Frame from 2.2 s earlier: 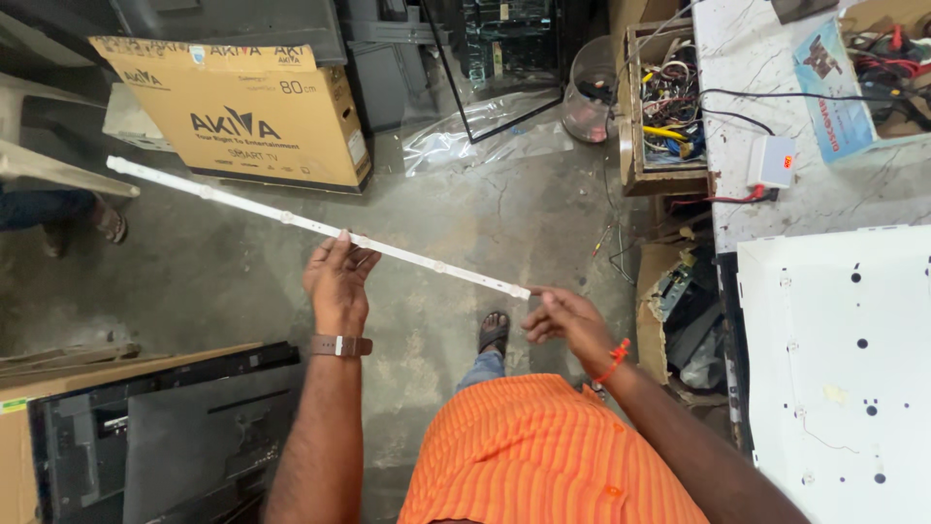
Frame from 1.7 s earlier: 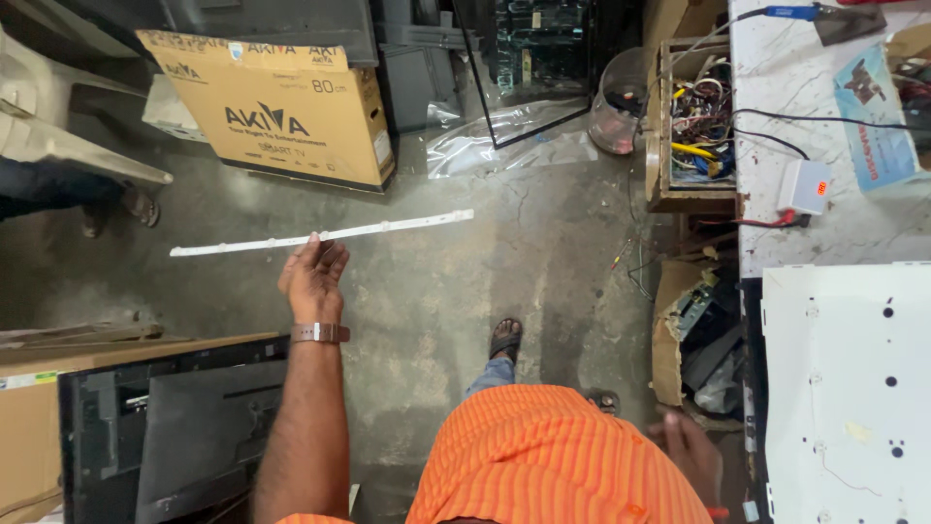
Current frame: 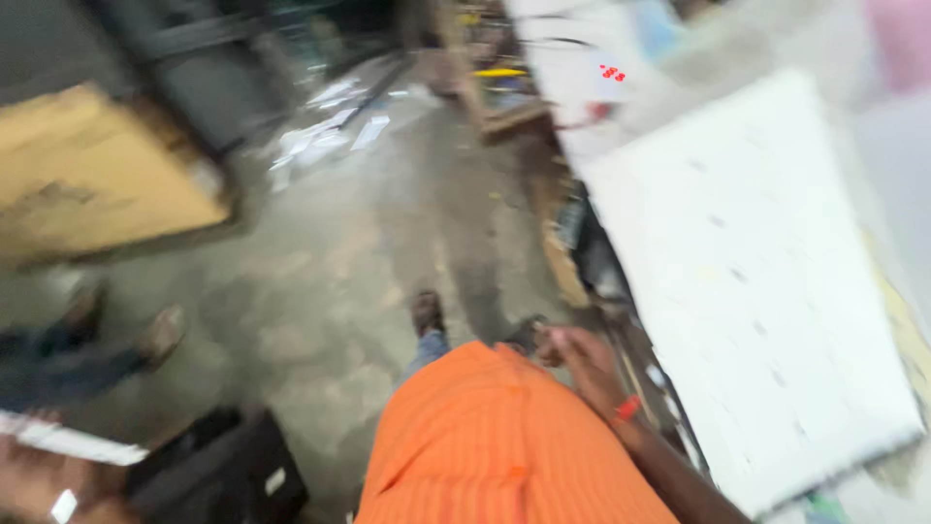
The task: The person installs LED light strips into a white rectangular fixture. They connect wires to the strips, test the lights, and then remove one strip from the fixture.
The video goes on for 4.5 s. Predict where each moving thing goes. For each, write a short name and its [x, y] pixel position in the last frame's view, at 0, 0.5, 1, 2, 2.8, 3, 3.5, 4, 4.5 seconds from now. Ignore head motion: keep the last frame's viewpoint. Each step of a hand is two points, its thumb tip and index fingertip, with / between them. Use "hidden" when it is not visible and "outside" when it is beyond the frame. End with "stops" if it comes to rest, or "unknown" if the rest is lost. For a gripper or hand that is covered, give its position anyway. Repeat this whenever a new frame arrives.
white rectangular backlight fixture: [756, 291] [756, 291] [756, 291] [836, 226] [842, 220] [852, 222] [858, 227] [867, 233] [866, 235]
left hand: outside/[16, 398] [316, 261]/[325, 279] [538, 239]/[531, 234] [708, 116]/[703, 106] [650, 101]/[633, 93] [651, 100]/[635, 92] [656, 90]/[645, 84] [688, 91]/[681, 91] [688, 95]/[685, 90]
right hand: [561, 337]/[544, 334] [683, 354]/[664, 346] [808, 421]/[819, 420] [870, 464]/[879, 481] [876, 470]/[882, 488] [878, 470]/[886, 488] [873, 464]/[882, 479] [866, 466]/[862, 471] [873, 468]/[877, 474]

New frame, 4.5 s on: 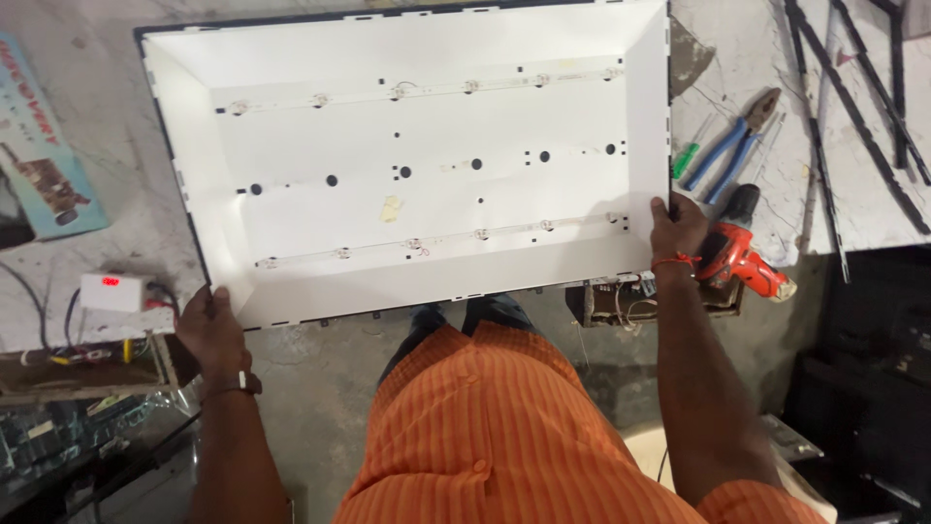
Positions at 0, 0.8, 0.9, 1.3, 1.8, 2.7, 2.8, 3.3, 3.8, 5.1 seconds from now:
left hand: [223, 290]/[222, 284] [222, 303]/[229, 300] [224, 304]/[228, 301] [217, 311]/[224, 302] [226, 334]/[235, 323] [298, 390]/[315, 391] [298, 392]/[316, 394] [328, 381]/[340, 381] [344, 386]/[358, 391] [361, 374]/[380, 380]
right hand: [655, 199]/[664, 194] [645, 227]/[672, 210] [642, 234]/[676, 217] [474, 266]/[486, 230] [418, 237]/[421, 234] [425, 257]/[428, 252] [425, 259]/[427, 253] [434, 264]/[437, 258] [461, 282]/[460, 275] [584, 322]/[574, 332]

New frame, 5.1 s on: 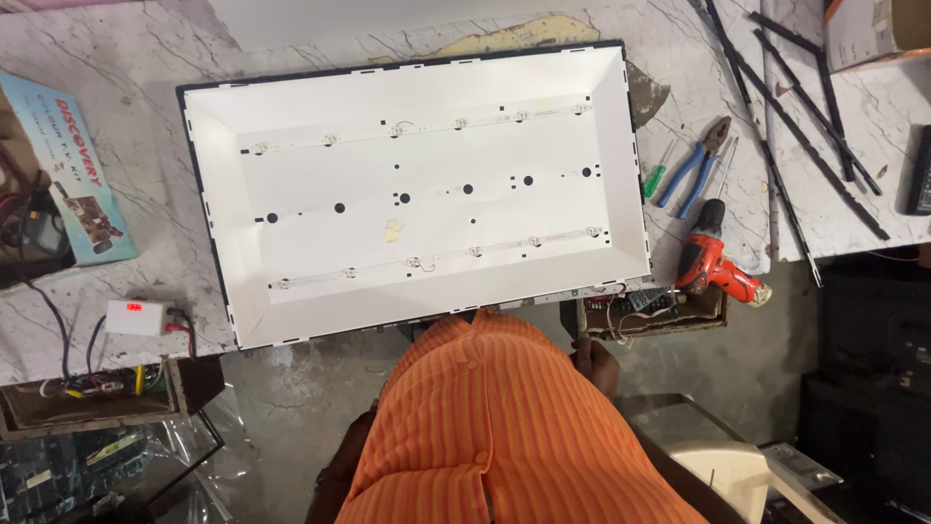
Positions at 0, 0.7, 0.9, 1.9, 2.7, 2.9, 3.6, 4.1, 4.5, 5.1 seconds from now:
left hand: [373, 400]/[391, 408] [375, 400]/[387, 408] [377, 400]/[391, 409] [379, 399]/[395, 399] [374, 408]/[391, 417] [374, 407]/[394, 415] [372, 406]/[391, 410] [373, 408]/[389, 416] [355, 415]/[364, 419] [353, 426]/[364, 430]
right hand: [586, 338]/[578, 350] [573, 309]/[561, 323] [574, 331]/[571, 341] [567, 318]/[561, 330] [574, 321]/[565, 335] [575, 320]/[561, 331] [569, 331]/[567, 344] [555, 310]/[549, 319] [451, 293]/[454, 273] [438, 279]/[439, 270]

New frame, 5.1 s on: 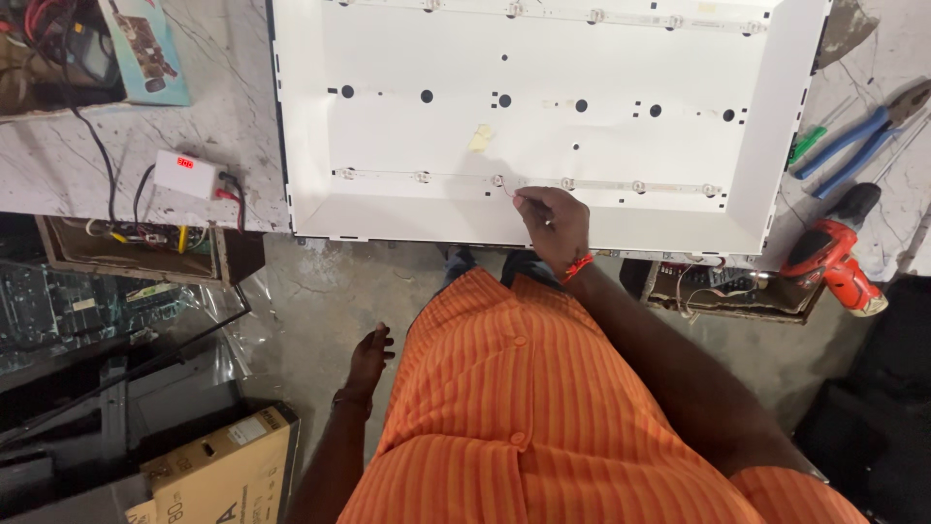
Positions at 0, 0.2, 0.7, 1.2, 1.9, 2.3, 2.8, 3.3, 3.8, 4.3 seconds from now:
white rectangular backlight fixture: [538, 105] [538, 105] [538, 105] [538, 105] [551, 73] [551, 71] [541, 76] [544, 84] [538, 81] [531, 84]
left hand: [382, 326]/[389, 330] [383, 325]/[391, 328] [377, 322]/[388, 325] [340, 258]/[301, 252] [338, 211]/[273, 192] [341, 210]/[273, 190] [339, 210]/[272, 189] [337, 212]/[270, 193] [351, 219]/[316, 193] [449, 233]/[428, 195]
right hand: [517, 202]/[520, 191] [519, 200]/[518, 196] [536, 203]/[535, 201] [585, 226]/[589, 212] [752, 226]/[783, 216] [759, 221]/[773, 229] [761, 220]/[772, 231] [756, 218]/[777, 218] [750, 217]/[776, 213] [640, 221]/[671, 190]

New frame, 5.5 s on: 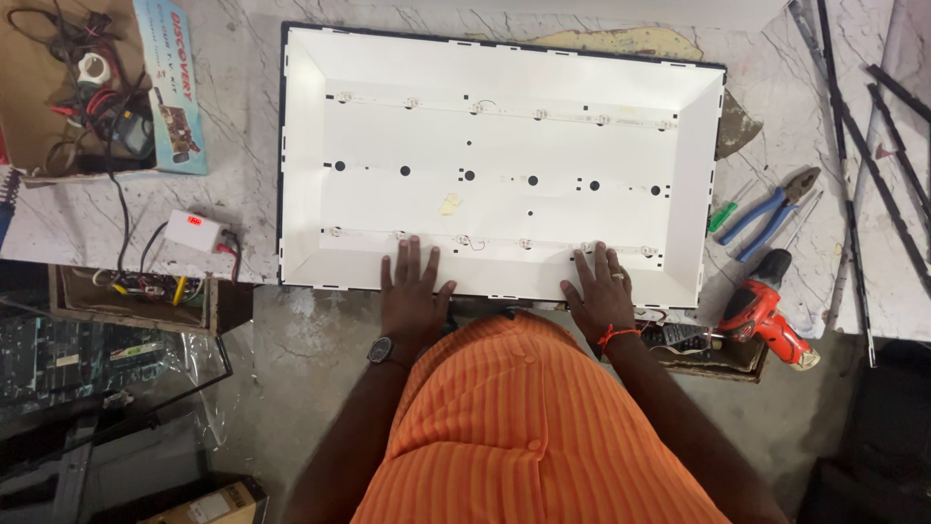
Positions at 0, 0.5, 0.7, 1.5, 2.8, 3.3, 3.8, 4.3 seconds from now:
left hand: [450, 283]/[432, 247] [409, 278]/[395, 245] [389, 270]/[364, 242] [415, 269]/[390, 238] [468, 281]/[456, 238] [438, 275]/[418, 232] [381, 259]/[356, 223] [320, 274]/[234, 187]
right hand: [565, 284]/[579, 251] [561, 285]/[576, 251] [561, 286]/[576, 251] [580, 282]/[596, 251] [515, 279]/[529, 239] [514, 276]/[525, 240] [515, 275]/[525, 239] [684, 260]/[697, 197]

